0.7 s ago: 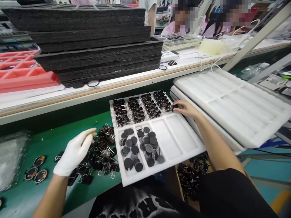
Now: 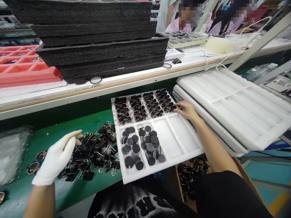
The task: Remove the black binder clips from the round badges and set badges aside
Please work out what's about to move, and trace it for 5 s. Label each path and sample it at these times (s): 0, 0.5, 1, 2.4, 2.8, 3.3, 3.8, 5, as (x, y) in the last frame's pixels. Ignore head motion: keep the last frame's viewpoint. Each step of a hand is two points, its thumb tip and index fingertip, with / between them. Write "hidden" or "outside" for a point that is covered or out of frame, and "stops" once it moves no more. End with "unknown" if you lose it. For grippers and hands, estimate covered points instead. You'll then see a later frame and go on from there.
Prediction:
round badge with binder clips attached: (173, 108) (171, 118) stops
round metal-rimmed badge: (43, 171) (43, 171) (43, 171) (24, 161) (69, 139) (72, 139) (72, 139) (74, 139)
dark gray round pad: hidden hidden hidden (92, 139) (90, 133) (87, 135) stops
black binder clip: hidden hidden hidden hidden hidden hidden (88, 150) (102, 133)
left hand: (88, 138)/(94, 132) (63, 153)/(69, 144) (45, 178)/(43, 173) (78, 143)/(74, 130) (102, 132)/(99, 115) (102, 132)/(100, 116) (101, 132)/(100, 116) (101, 132)/(96, 115)
right hand: (187, 108)/(186, 106) (183, 112)/(183, 105) (148, 133)/(147, 129) (100, 132)/(103, 128) (102, 126)/(103, 123) (98, 128)/(105, 127) (99, 140)/(100, 137) (104, 112)/(107, 112)

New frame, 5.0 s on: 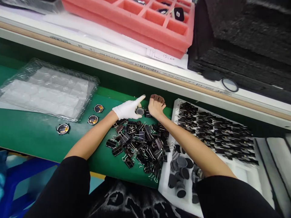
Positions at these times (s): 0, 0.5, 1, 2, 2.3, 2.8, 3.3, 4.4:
black binder clip: (148, 113) (150, 114) (143, 109) (136, 109) (135, 109) (135, 109) (136, 110) (139, 111)
left hand: (152, 115)/(157, 95) (156, 117)/(161, 96) (155, 115)/(159, 97) (147, 114)/(149, 107) (145, 115)/(151, 105) (147, 114)/(148, 107) (148, 115)/(149, 107) (151, 115)/(147, 109)
right hand: (165, 96)/(164, 96) (168, 96)/(166, 97) (163, 96)/(163, 103) (163, 109)/(164, 114) (166, 111)/(165, 106) (161, 113)/(158, 110) (169, 111)/(163, 104) (164, 96)/(162, 96)

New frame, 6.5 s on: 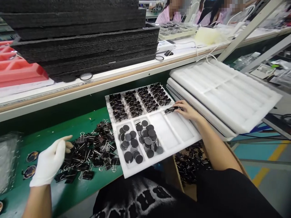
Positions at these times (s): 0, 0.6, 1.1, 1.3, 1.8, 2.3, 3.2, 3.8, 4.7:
round metal-rimmed badge: (171, 110) (179, 117) stops
round metal-rimmed badge: (32, 156) (32, 156) (15, 181) (43, 155) (75, 140) (79, 142) (81, 140) (86, 141) (88, 137)
dark gray round pad: (171, 110) (179, 116) stops
dark gray round pad: hidden hidden (143, 138) (115, 136) (78, 138) (81, 141) (82, 139) (88, 140) (90, 136)
black binder clip: (168, 111) (176, 118) stops
black binder clip: (176, 108) (182, 115) stops
black binder clip: hidden hidden hidden hidden hidden (87, 140) (92, 135) (98, 134) (99, 132)
right hand: (186, 110)/(184, 107) (167, 135)/(163, 129) (146, 135)/(145, 131) (120, 132)/(120, 132) (99, 127)/(94, 131) (96, 136)/(94, 138) (98, 122)/(101, 122) (99, 114)/(102, 113) (99, 113)/(102, 113)

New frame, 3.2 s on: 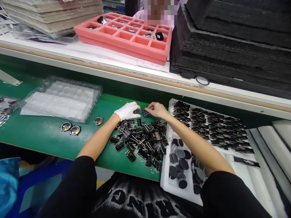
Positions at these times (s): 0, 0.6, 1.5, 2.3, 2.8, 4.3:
round metal-rimmed badge: (138, 112) (141, 115) (145, 113) (142, 114) (135, 115) (147, 113)
dark gray round pad: (138, 111) (141, 115) (145, 113) (139, 114) (135, 114) (147, 113)
black binder clip: (146, 114) (147, 115) (150, 114) (142, 110) (134, 109) (142, 112)
left hand: (152, 115)/(152, 109) (154, 118)/(152, 112) (156, 117)/(159, 105) (155, 112)/(158, 105) (146, 110)/(151, 107) (154, 117)/(154, 110)
right hand: (158, 107)/(159, 108) (160, 100)/(160, 100) (161, 100)/(161, 100) (158, 118)/(162, 119) (163, 110)/(165, 114) (162, 99)/(161, 99)

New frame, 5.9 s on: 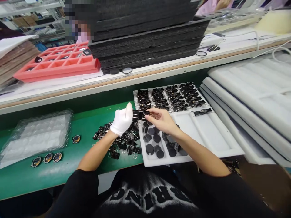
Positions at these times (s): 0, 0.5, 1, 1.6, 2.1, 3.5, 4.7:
round metal-rimmed badge: (140, 115) (154, 116) (182, 118) (206, 119) hidden (202, 124) (202, 124)
round metal-rimmed badge: (76, 139) (76, 139) (76, 139) (75, 145) (74, 150) (115, 121) (114, 120)
dark gray round pad: (140, 114) (154, 115) (182, 117) (206, 119) hidden (201, 123) (201, 123)
dark gray round pad: hidden hidden hidden hidden (179, 129) (116, 120) (114, 120)
black binder clip: (135, 114) (146, 116) (175, 118) (202, 120) hidden (196, 124) (196, 124)
black binder clip: (135, 114) (149, 116) (177, 118) (202, 120) hidden (196, 124) (196, 124)
black binder clip: (146, 114) (160, 115) (185, 116) (212, 117) hidden (207, 123) (207, 123)
right hand: (156, 116)/(156, 112) (170, 119)/(168, 114) unknown

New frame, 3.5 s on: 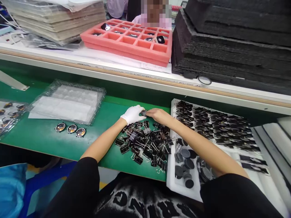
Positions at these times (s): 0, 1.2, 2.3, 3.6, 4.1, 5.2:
black binder clip: hidden (150, 115) (151, 115) (143, 112) (137, 110) (140, 109)
black binder clip: hidden hidden hidden (156, 124) (151, 116) (150, 115)
left hand: (157, 116)/(156, 110) (158, 116)/(156, 108) (157, 115)/(157, 109) (152, 114)/(159, 111) stops
right hand: (164, 115)/(158, 117) (166, 112)/(167, 115) (166, 99)/(165, 99) (167, 123)/(169, 126) (165, 113)/(163, 115) (163, 100)/(164, 101)

